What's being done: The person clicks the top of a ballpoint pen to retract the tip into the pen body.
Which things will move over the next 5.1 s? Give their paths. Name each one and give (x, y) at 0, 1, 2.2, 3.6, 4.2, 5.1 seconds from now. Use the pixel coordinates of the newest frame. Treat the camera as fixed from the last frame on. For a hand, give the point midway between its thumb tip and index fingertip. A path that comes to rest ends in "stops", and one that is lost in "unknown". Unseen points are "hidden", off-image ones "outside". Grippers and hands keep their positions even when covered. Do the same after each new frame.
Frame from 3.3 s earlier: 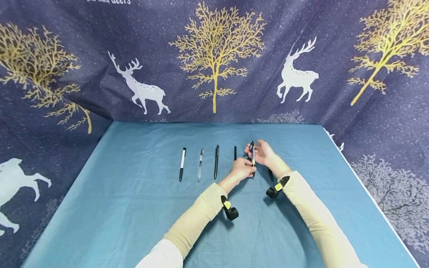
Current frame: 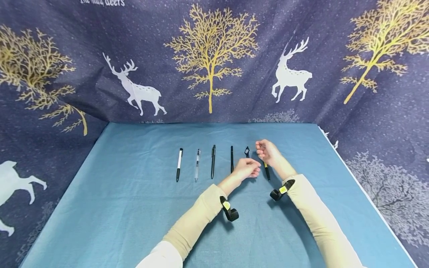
left hand: (260, 166) (268, 174) (268, 175) (272, 172) stops
right hand: (257, 143) (264, 147) (265, 154) (263, 145) (263, 148) (265, 148)

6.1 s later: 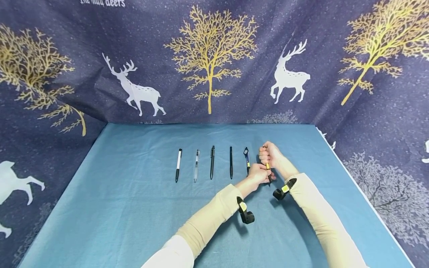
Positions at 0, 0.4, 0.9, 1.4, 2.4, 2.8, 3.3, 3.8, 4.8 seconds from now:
left hand: (272, 172) (272, 172) (271, 173) (270, 178) (268, 177) (269, 179) (269, 179) (268, 174) (258, 162)

